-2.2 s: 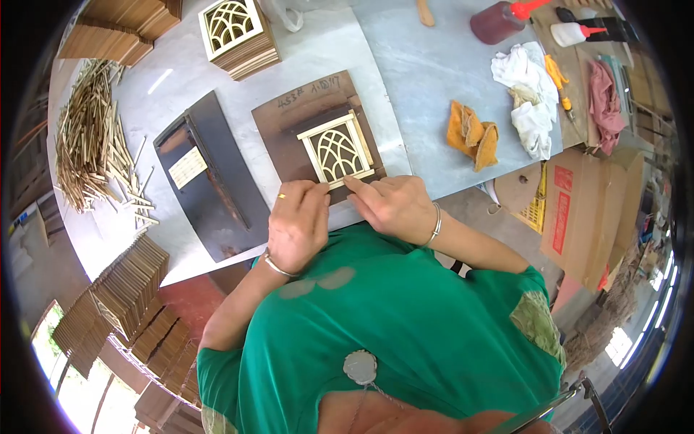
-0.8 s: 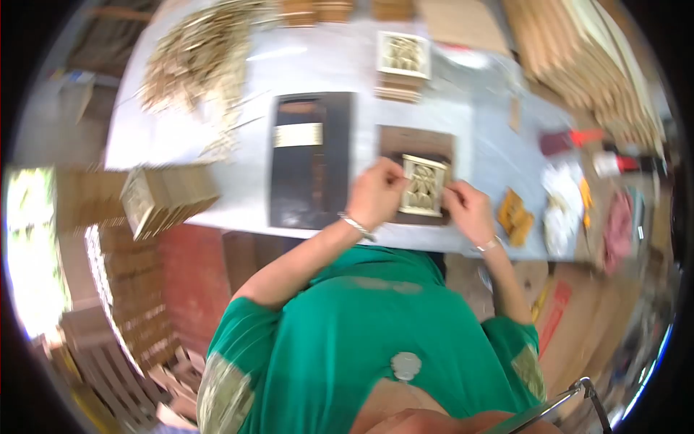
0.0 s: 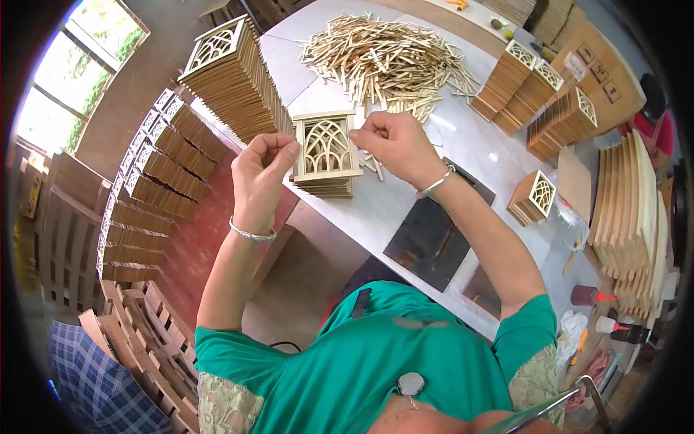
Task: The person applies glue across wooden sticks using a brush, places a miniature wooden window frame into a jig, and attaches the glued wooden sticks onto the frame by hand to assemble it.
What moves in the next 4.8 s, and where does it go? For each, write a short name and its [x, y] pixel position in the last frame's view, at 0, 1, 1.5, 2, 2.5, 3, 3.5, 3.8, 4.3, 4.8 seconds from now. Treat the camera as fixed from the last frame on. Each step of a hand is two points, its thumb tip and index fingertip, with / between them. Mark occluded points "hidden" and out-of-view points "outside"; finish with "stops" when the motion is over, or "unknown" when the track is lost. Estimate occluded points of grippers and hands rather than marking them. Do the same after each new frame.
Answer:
miniature wooden lattice window frame: [541, 193] [542, 192] [545, 218] [497, 277] [506, 283] stops
thin wooden stick: [443, 206] [443, 206] [443, 206] [443, 206] [443, 206] [443, 206] [444, 204] [442, 210] [496, 276] [517, 268]
left hand: [295, 144]/[295, 142] [401, 235]/[403, 229] [466, 256]/[468, 251] [480, 289]/[490, 277] [493, 293]/[502, 282] [441, 211]/[446, 204] [432, 195]/[434, 193] [426, 202]/[426, 201] [486, 272]/[487, 269] [502, 260]/[506, 258]
right hand: [353, 136]/[364, 146] [538, 211]/[549, 176] [539, 243]/[555, 212] [491, 299]/[504, 277] [501, 302]/[512, 285] [475, 220]/[482, 227] [462, 211]/[467, 218] [463, 210]/[467, 218] [511, 276]/[508, 284] [514, 290]/[522, 278]

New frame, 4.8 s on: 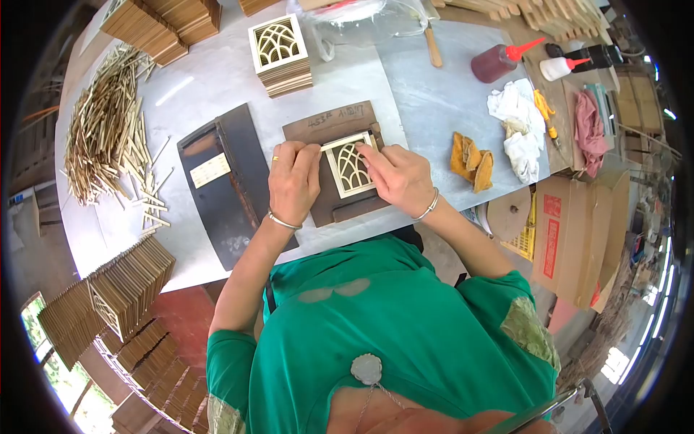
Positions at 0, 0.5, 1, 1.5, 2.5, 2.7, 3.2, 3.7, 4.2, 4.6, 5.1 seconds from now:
thin wooden stick: [214, 178] [214, 178] [214, 178] [214, 178] [214, 178] [214, 178] [212, 177] [239, 192] [357, 198] [362, 198] [362, 198]
left hand: [316, 154]/[316, 149] [309, 158]/[310, 153] [317, 155]/[318, 151] [324, 180]/[322, 169] [323, 194]/[324, 180] [281, 200]/[279, 186] [196, 186]/[192, 183] [217, 204]/[216, 206] [329, 200]/[328, 201] [333, 212]/[333, 207] [351, 222]/[346, 199]
right hand: [370, 162]/[360, 145] [367, 161]/[352, 140] [378, 156]/[364, 138] [386, 177]/[371, 161] [369, 176]/[367, 172] [327, 165]/[333, 163] [226, 158]/[240, 153] [264, 203]/[257, 195] [360, 225]/[354, 195] [361, 221]/[357, 195] [368, 217]/[365, 192]

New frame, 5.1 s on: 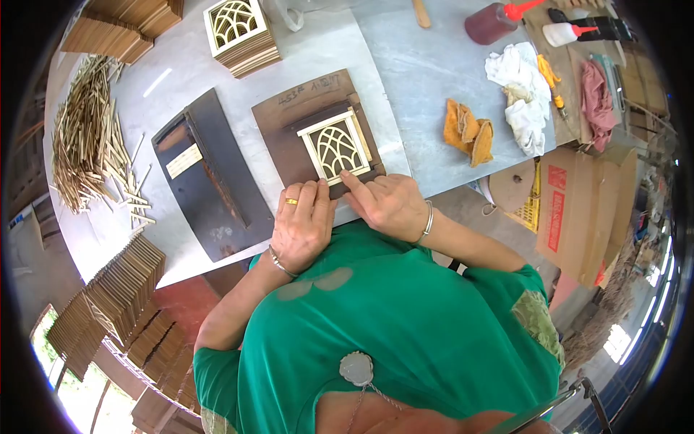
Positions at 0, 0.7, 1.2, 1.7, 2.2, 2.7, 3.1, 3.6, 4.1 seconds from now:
miniature wooden lattice window frame: [335, 150] [336, 151] [337, 150] [200, 216] [100, 321] stops
miniature wooden lattice window frame: [234, 23] [234, 23] [234, 23] [234, 23] [234, 23] [234, 23] [230, 20] [241, 9] [318, 147]
thin wooden stick: [325, 124] [326, 123] [326, 122] [172, 188] [83, 309] stops
thin wooden stick: [345, 177] [343, 178] [346, 178] [232, 242] [117, 331] stops
left hand: [333, 205]/[325, 181] [308, 174]/[300, 159] [314, 160]/[307, 157] [179, 244]/[174, 242] [102, 338]/[102, 333] [106, 344]/[106, 337] [155, 313]/[152, 310] [210, 237]/[208, 230] [292, 193]/[288, 174]
right hand: [353, 197]/[345, 172] [367, 166]/[366, 151] [368, 154]/[369, 147] [224, 201]/[241, 196] [96, 312]/[104, 300] [95, 306]/[103, 291] [205, 51]/[192, 12] [255, 38]/outside [345, 173]/[320, 141]

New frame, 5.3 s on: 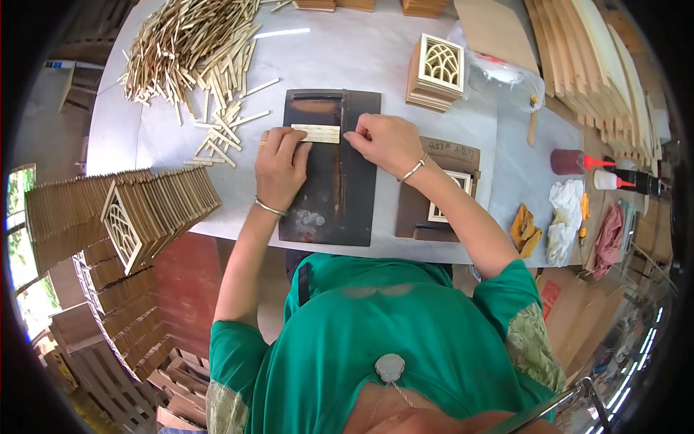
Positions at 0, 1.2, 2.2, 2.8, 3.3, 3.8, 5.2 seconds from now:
thin wooden stick: [314, 140] [430, 192] [445, 173] [450, 174] [453, 174] [453, 176] hidden
left hand: [306, 143]/[303, 137] [412, 193]/[415, 187] [419, 174]/[422, 172] [428, 175]/[432, 172] [427, 201]/[427, 189] [425, 206]/[429, 193] [280, 138]/[278, 137]
right hand: [348, 136]/[363, 139] [453, 190]/[455, 196] [461, 195]/[462, 179] [468, 196]/[471, 180] [467, 216]/[464, 201] [464, 218]/[463, 205] [342, 132]/[359, 136]

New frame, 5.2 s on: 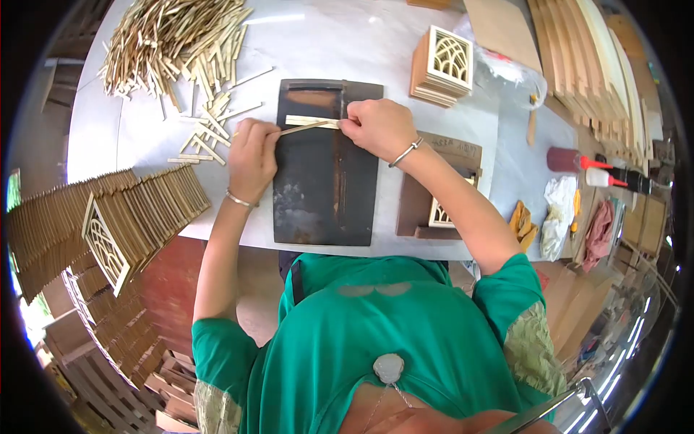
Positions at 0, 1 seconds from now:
thin wooden stick: [304, 127] [442, 224]
left hand: [275, 132]/[273, 132] [422, 219]/[422, 219]
right hand: [342, 126]/[360, 130] [432, 242]/[445, 225]

